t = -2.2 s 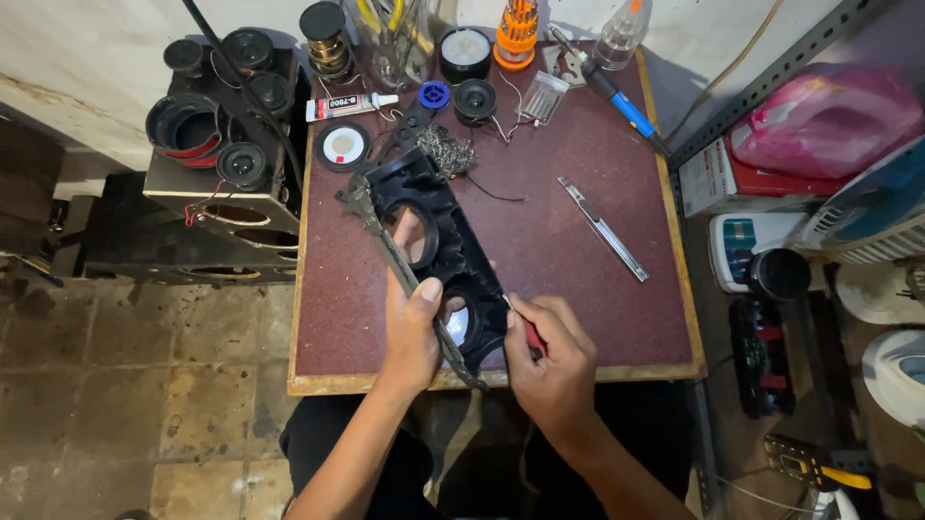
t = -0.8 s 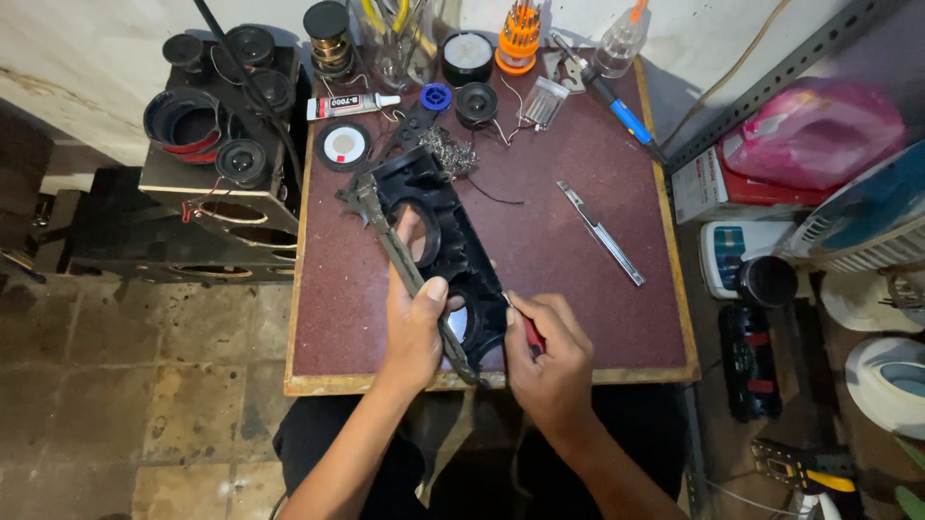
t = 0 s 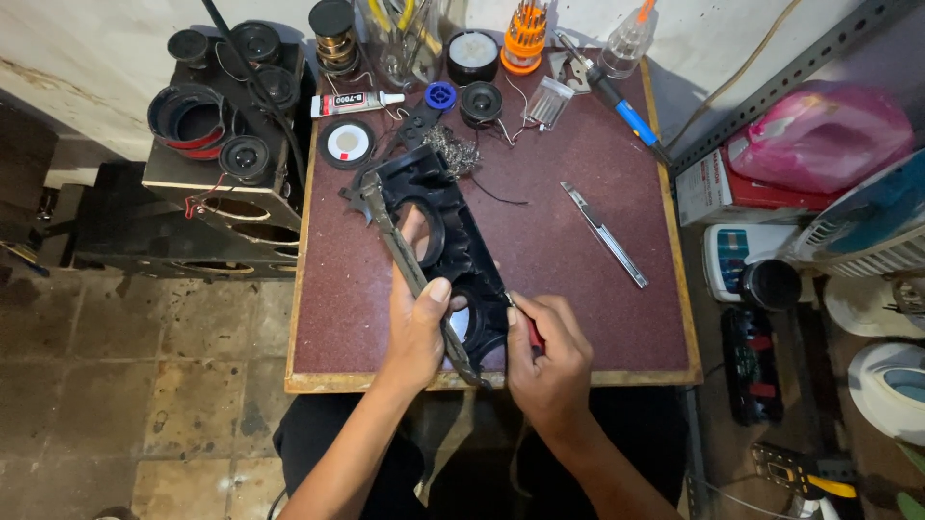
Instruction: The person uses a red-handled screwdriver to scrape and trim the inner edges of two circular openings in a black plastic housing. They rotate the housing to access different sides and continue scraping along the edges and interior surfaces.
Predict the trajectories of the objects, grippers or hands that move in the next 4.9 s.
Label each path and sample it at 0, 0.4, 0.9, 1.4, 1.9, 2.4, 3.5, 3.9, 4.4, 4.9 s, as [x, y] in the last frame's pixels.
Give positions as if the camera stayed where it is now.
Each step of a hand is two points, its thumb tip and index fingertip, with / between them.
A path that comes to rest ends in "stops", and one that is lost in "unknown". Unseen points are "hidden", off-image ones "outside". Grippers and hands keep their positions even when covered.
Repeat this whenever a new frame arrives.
black plastic housing with two round openings: [441, 261] [448, 266] [439, 265] [446, 267] [444, 265] [447, 263] [448, 263] [459, 270] [433, 267] [421, 290]
red-handled screwdriver: [530, 329] [542, 325] [550, 307] [546, 304] [542, 324] [544, 328] [542, 329] [537, 328] [549, 306] [558, 368]
left hand: [444, 280]/[418, 211] [452, 283]/[418, 216] [412, 237]/[441, 211] [436, 254]/[429, 208] [440, 266]/[415, 214] [445, 275]/[414, 214] [449, 272]/[414, 220] [459, 271]/[449, 235] [408, 251]/[424, 215] [378, 306]/[433, 210]
right hand: [514, 313]/[512, 294] [525, 299]/[518, 283] [539, 303]/[533, 289] [516, 299]/[511, 299] [536, 320]/[523, 299] [528, 318]/[514, 299] [523, 310]/[512, 294] [520, 306]/[508, 290] [550, 299]/[536, 284] [518, 361]/[513, 336]

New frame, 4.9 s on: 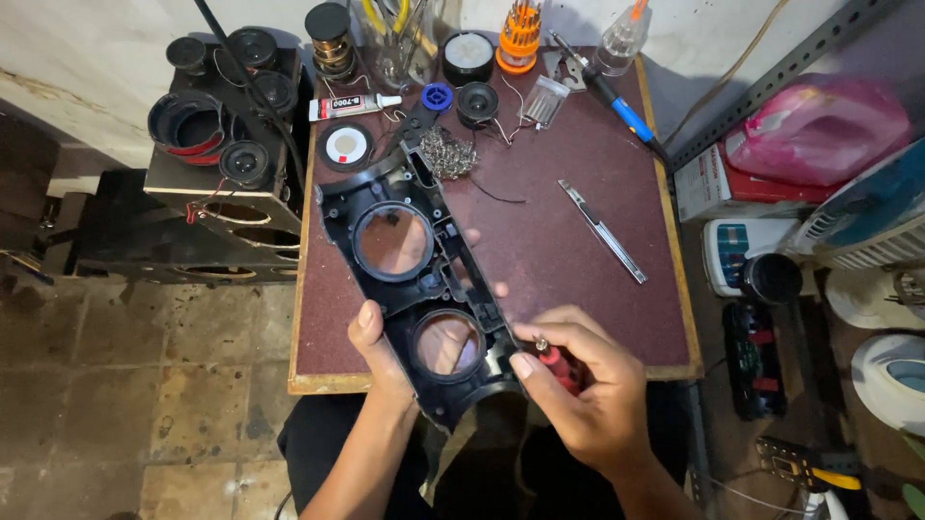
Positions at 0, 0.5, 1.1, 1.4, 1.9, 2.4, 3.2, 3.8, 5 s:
black plastic housing with two round openings: [421, 290] [420, 301] [365, 280] [370, 281] [411, 276] [415, 278] [420, 274] [445, 263] [469, 265]
red-handled screwdriver: [558, 365] [567, 365] [601, 294] [555, 274] [574, 274] [574, 274] [560, 257] [516, 307] [514, 315]
left hand: [378, 307]/[431, 211] [397, 346]/[423, 223] [310, 291]/[380, 215] [307, 267]/[391, 210] [334, 248]/[452, 230] [340, 254]/[463, 220] [355, 254]/[456, 206] [420, 245]/[432, 200] [489, 237]/[484, 231]
right hand: [517, 358]/[512, 334] [525, 344]/[523, 341] [569, 282]/[571, 282] [541, 280]/[543, 256] [598, 239]/[612, 228] [604, 235]/[613, 232] [540, 273]/[545, 240] [505, 307]/[494, 298] [506, 310]/[513, 319]

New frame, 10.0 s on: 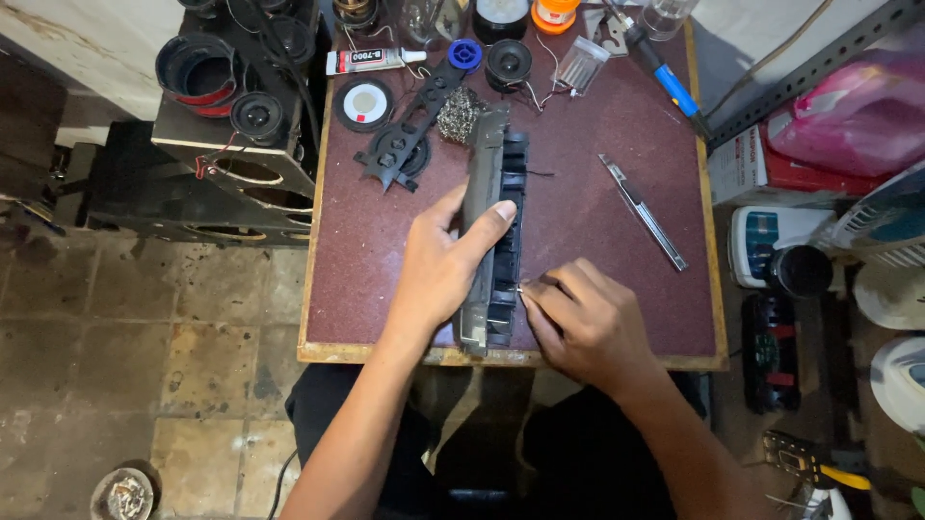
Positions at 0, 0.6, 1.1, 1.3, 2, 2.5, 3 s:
black plastic housing with two round openings: [491, 233] [468, 225] [446, 225] [450, 228] [460, 234] [476, 255] [510, 235]
red-handled screwdriver: [530, 293] [546, 266] [593, 288] stops
left hand: [513, 208]/[507, 212] [442, 219]/[442, 158] [417, 242]/[415, 154] [423, 254]/[428, 158] [433, 264]/[434, 167] [417, 233]/[471, 218] [423, 225]/[463, 207]
right hand: [524, 294]/[529, 296] [546, 267]/[543, 257] [520, 285]/[523, 274] [525, 276]/[527, 273] [554, 258]/[556, 263] [535, 294]/[510, 265] [562, 301]/[550, 256]

